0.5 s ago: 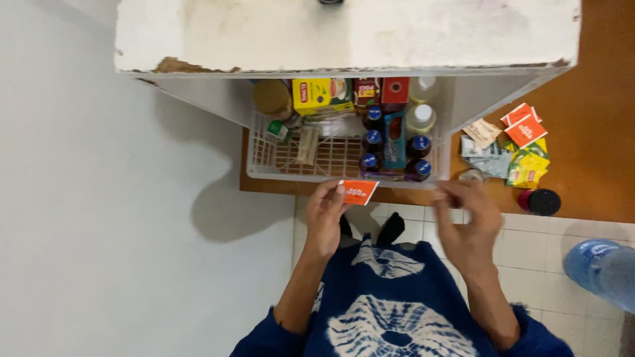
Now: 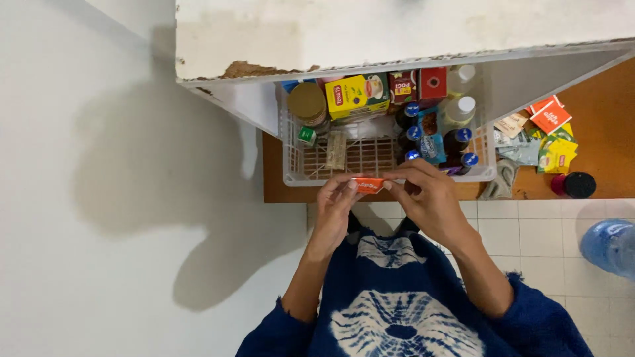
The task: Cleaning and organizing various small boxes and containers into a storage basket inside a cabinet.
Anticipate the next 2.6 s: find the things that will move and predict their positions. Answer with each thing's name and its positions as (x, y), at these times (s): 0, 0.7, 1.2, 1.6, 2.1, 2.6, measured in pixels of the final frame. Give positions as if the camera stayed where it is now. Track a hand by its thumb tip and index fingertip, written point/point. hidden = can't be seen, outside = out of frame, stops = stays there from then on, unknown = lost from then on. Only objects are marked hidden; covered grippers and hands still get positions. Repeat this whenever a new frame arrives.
orange sachet: (367, 185) (365, 153) (364, 144) (364, 142) (364, 138) (365, 136)
left hand: (352, 183)/(360, 177) (356, 163)/(349, 140) (356, 147)/(356, 142) (354, 143)/(352, 137) (357, 144)/(353, 137) (350, 149)/(354, 135)
right hand: (387, 186)/(386, 174) (383, 154)/(380, 148) (374, 144)/(375, 133) (375, 141)/(375, 135) (378, 136)/(375, 130) (378, 134)/(381, 127)

